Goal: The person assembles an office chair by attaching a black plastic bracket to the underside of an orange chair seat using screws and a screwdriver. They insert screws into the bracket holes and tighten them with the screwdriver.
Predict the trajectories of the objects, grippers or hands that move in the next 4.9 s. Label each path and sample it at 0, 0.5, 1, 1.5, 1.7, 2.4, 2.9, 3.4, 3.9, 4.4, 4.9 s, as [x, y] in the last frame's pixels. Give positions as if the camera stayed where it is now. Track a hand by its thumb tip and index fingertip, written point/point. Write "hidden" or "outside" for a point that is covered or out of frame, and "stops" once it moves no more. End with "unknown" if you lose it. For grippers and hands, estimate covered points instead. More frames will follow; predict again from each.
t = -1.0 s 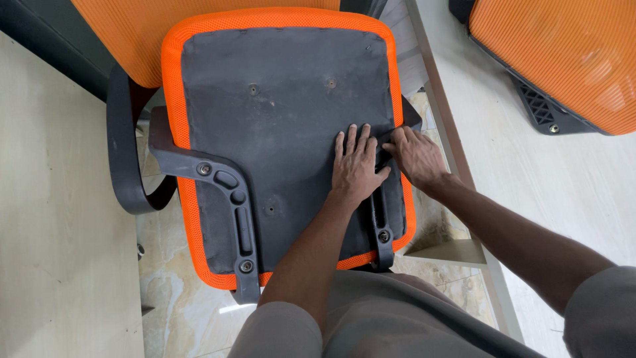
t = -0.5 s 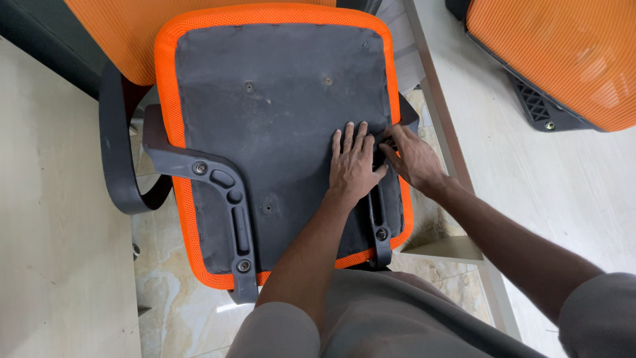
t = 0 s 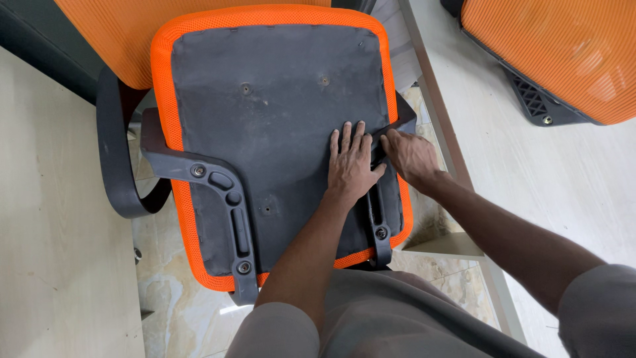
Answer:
metal screw: [385, 142] [387, 142] [386, 142] [386, 140] [387, 141] [399, 141] [407, 141] stops
left hand: [384, 168]/[369, 136] [384, 168]/[368, 135] [384, 168]/[368, 136] [383, 168]/[368, 134] [383, 167]/[368, 134] [381, 166]/[367, 135] [384, 168]/[367, 139] [391, 167]/[386, 137] [488, 227]/[489, 222] outside outside
right hand: [382, 138]/[397, 148] [393, 147]/[396, 140] [391, 149]/[397, 144] [386, 146]/[395, 133] [388, 147]/[390, 139] [379, 135]/[393, 150] [403, 172]/[406, 180] [420, 181]/[416, 191] [506, 220]/[492, 224] outside outside

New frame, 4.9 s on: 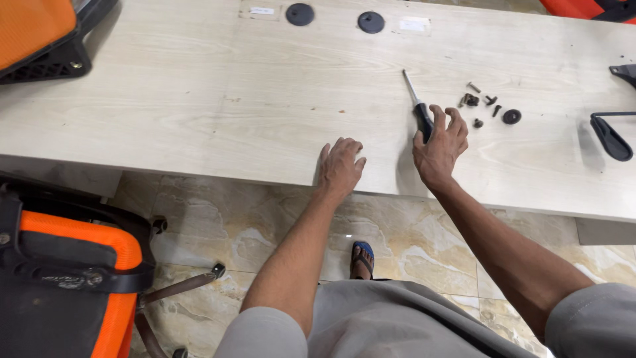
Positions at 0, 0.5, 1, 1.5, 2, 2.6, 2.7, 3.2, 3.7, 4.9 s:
black-handled screwdriver: [420, 111] [398, 121] [231, 174] [88, 218] outside outside outside outside outside outside
metal screw: [3, 239] [3, 239] [3, 239] [3, 239] [3, 239] [3, 239] [3, 239] [3, 239] [14, 237] outside
left hand: [364, 161]/[360, 149] [372, 157]/[361, 146] [210, 158]/[222, 165] [93, 210]/[116, 209] [61, 245]/[37, 248] [65, 242]/[29, 243] [66, 241]/[29, 243] [68, 236]/[32, 239] stops
right hand: [418, 135]/[432, 107] [400, 142]/[405, 138] [255, 188]/[252, 169] [81, 216]/[81, 200] outside outside outside outside outside outside

